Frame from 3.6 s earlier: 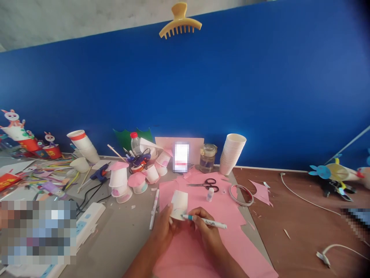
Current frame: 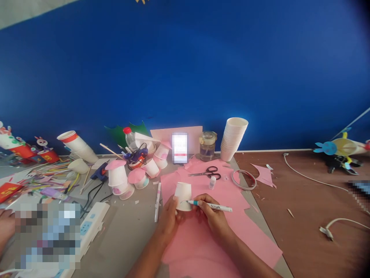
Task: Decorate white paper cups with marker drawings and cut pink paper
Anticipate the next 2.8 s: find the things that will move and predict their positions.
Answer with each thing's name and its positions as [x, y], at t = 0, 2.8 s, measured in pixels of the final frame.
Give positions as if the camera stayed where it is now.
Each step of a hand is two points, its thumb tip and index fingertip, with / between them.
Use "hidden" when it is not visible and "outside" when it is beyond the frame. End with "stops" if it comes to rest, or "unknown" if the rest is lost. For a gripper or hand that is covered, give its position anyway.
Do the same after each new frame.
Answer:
white marker with teal tip: [210, 205] [207, 213]

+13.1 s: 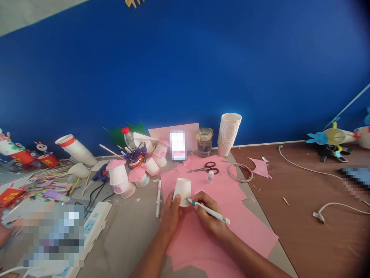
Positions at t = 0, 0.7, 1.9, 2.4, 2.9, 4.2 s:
right hand: [195, 204]/[195, 205] [193, 211]/[192, 212] [192, 212]/[190, 211] [195, 205]/[194, 206] [194, 207]/[193, 208] [198, 198]/[196, 193]

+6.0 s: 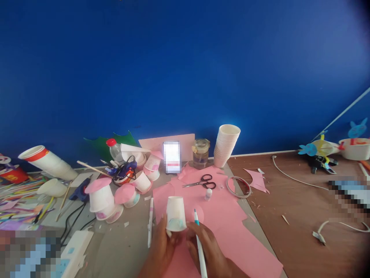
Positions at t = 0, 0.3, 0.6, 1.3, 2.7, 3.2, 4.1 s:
white marker with teal tip: [200, 246] [202, 246] [204, 243] [203, 245] [207, 252] [208, 242] [201, 238]
left hand: [166, 211]/[172, 228] [167, 212]/[173, 227] [165, 210]/[173, 225] [166, 211]/[173, 226] [166, 211]/[170, 230] [166, 212]/[172, 228] [183, 230]/[181, 211]
right hand: [190, 241]/[187, 225] [192, 235]/[187, 225] [193, 233]/[189, 221] [192, 236]/[187, 225] [193, 238]/[188, 238] [197, 229]/[193, 217] [190, 231]/[186, 218]

